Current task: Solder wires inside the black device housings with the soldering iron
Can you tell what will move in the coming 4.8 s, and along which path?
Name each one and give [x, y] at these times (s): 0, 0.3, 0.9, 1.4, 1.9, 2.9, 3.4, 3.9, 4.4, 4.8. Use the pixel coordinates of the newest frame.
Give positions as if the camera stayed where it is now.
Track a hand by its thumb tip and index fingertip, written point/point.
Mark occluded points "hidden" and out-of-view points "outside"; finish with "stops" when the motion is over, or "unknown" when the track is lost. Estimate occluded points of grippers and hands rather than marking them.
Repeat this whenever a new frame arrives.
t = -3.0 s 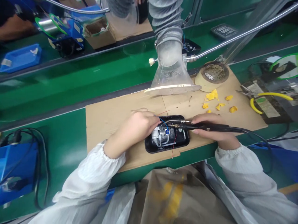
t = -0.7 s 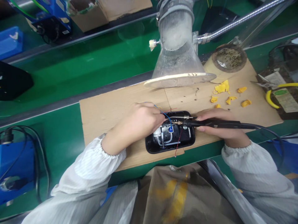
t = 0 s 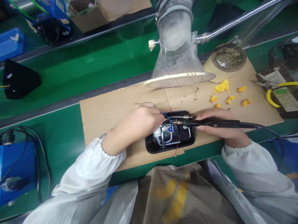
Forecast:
black soldering iron: [212, 123] [216, 122] [218, 122] [218, 122] [218, 123] [218, 123] [217, 123] [213, 123] [212, 122] [216, 122]
right hand: [197, 127]/[196, 119] [199, 127]/[200, 119] [201, 126]/[203, 118] [201, 126]/[202, 118] [201, 126]/[202, 119] [201, 127]/[202, 120] [201, 128]/[202, 120] [197, 127]/[198, 120] [197, 128]/[196, 120] [199, 127]/[200, 119]

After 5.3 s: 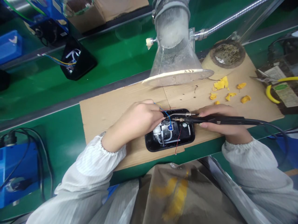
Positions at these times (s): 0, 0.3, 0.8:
black soldering iron: [216, 119] [217, 119] [238, 123]
right hand: [199, 124]/[199, 116] [200, 124]/[200, 116] [225, 124]/[232, 117]

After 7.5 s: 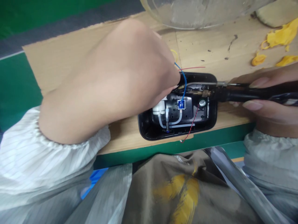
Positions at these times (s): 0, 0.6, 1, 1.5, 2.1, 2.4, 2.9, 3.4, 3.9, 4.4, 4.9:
black soldering iron: [251, 94] outside outside outside outside outside outside outside outside outside outside
left hand: [185, 69]/[153, 92] [181, 80]/[161, 95] [175, 82]/[167, 92] unknown

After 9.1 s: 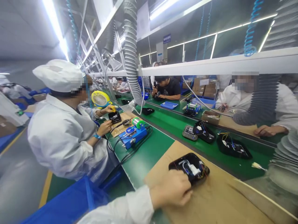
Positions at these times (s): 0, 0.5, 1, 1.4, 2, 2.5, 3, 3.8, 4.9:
black device housing with wires: [189, 170] [219, 206] [219, 206] [218, 207] [231, 220] outside [223, 215] [233, 223] [221, 211]
left hand: [192, 195]/[187, 189] outside [228, 171]/[220, 164] [231, 190]/[225, 187] [251, 201]/[240, 193] outside outside [238, 223]/outside [213, 184]/[207, 187]

